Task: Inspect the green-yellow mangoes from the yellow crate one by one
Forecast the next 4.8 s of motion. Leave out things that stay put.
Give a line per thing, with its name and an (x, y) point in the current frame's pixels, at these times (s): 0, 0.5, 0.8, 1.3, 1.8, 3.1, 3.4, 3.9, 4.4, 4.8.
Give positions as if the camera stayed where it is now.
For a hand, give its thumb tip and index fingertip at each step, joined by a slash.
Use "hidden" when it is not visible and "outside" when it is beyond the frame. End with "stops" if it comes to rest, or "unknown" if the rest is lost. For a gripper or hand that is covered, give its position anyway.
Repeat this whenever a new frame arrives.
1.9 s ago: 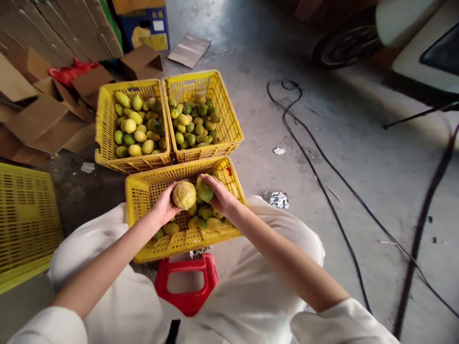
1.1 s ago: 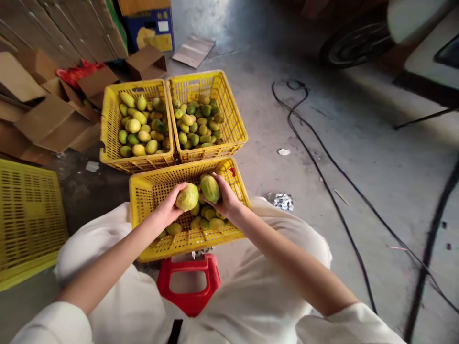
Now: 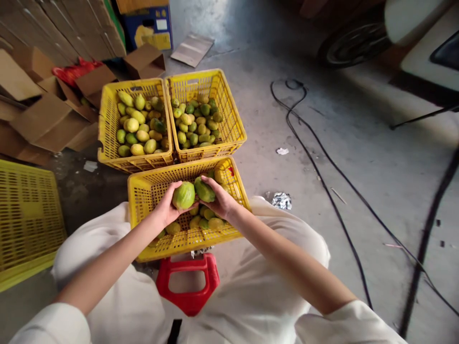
right hand: (198, 176)/(199, 181) (199, 176)/(199, 180) (197, 180)/(199, 184) (191, 186)/(199, 183) (198, 179)/(201, 185) (191, 184)/(199, 183) (198, 178)/(202, 183) (189, 189)/(201, 182) (196, 185)/(199, 183) (191, 188)/(197, 183)

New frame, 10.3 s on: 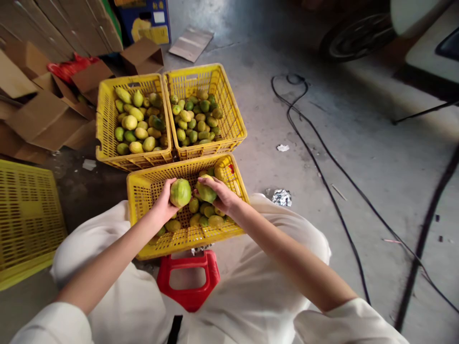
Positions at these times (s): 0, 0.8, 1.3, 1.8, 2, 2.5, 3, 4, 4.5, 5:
left hand: (175, 179)/(181, 180) (179, 178)/(180, 178) (185, 180)/(184, 181) (180, 178)/(182, 179) (176, 181)/(183, 179) (183, 183)/(184, 183) (183, 182)/(183, 183) (188, 185)/(189, 184) (194, 185)/(190, 184) (181, 180)/(185, 179)

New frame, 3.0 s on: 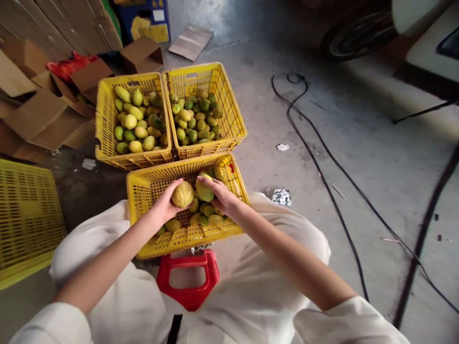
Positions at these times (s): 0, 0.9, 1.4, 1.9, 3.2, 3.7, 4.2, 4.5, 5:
striped green-yellow mango: (182, 195) (184, 193) (185, 193) (183, 188) (184, 205) (189, 216) (135, 119) (142, 100) (142, 100)
left hand: (183, 181)/(183, 183) (187, 184)/(189, 183) (194, 184)/(190, 184) (181, 180)/(185, 178) (193, 194)/(188, 195) (194, 207)/(192, 207) (97, 140)/(121, 130) (74, 140)/(107, 127) (167, 208)/(168, 206)
right hand: (193, 178)/(198, 179) (192, 182)/(202, 179) (189, 184)/(199, 178) (197, 173)/(202, 177) (197, 171)/(203, 174) (226, 148)/(214, 146) (226, 151)/(219, 148) (226, 153)/(218, 150) (226, 154)/(220, 153)

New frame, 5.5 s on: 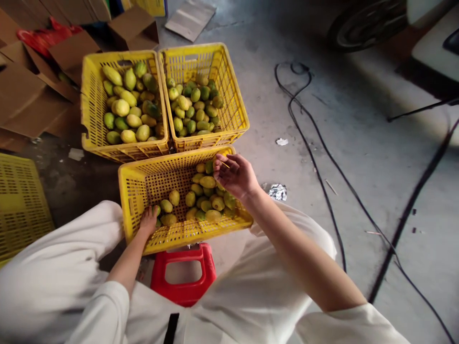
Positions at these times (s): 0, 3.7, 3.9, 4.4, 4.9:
left hand: (158, 227)/(157, 208) (189, 187)/(180, 187) (179, 189)/(177, 191) (179, 184)/(180, 188) (176, 185)/(178, 187)
right hand: (223, 156)/(221, 152) (202, 209)/(197, 189) (192, 208)/(191, 191) (187, 182)/(198, 179) (195, 176)/(198, 182)

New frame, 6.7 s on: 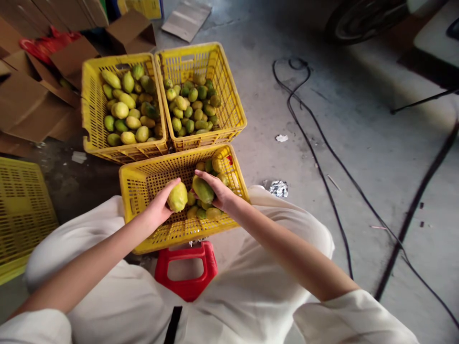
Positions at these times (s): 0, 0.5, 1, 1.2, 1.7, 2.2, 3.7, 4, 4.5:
oblong green-yellow mango: (203, 189) (203, 189) (203, 186) (205, 188) (206, 179) hidden (200, 186) stops
left hand: (179, 180)/(178, 182) (174, 185)/(177, 185) (178, 182)/(178, 183) (176, 183)/(177, 183) (169, 174)/(174, 176) (168, 180)/(177, 176) (177, 174)/(178, 176) (173, 176)/(176, 179) (175, 173)/(177, 178)
right hand: (192, 170)/(196, 176) (198, 172)/(198, 177) (198, 172)/(199, 175) (203, 169)/(197, 174) (200, 164)/(202, 168) unknown

